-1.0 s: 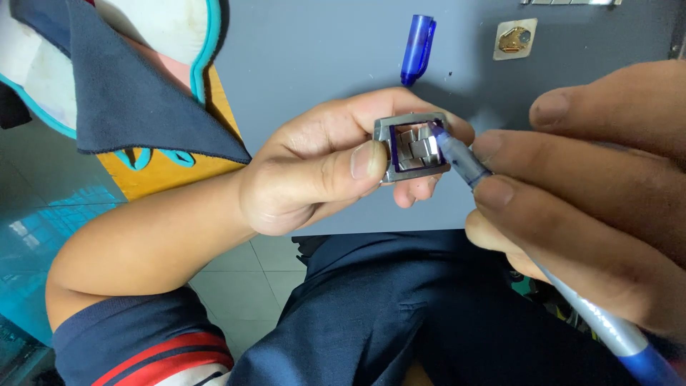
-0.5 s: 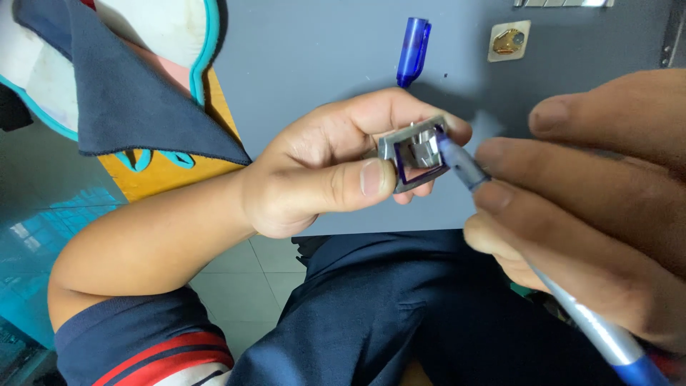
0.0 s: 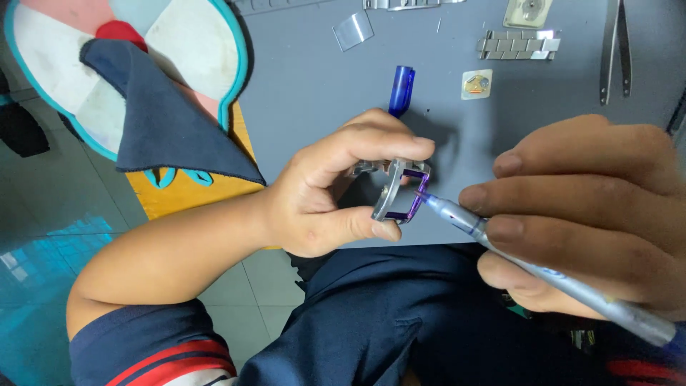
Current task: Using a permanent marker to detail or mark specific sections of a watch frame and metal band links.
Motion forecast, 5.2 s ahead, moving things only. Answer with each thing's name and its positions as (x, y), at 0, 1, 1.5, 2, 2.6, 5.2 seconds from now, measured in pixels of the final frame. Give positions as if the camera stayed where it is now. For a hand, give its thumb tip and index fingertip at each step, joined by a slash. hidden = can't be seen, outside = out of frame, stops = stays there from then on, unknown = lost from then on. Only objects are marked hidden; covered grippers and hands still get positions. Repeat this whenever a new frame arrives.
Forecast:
silver rectangular watch frame with metal band: (402, 191) (404, 204) (412, 185) (288, 204) (357, 200) (284, 189)
blue and silver permanent marker: hidden (540, 299) outside outside outside outside
left hand: (395, 229)/(422, 145) (397, 237)/(421, 153) (407, 198)/(404, 116) (310, 207)/(280, 140) (361, 199)/(347, 147) (246, 75)/(251, 47)

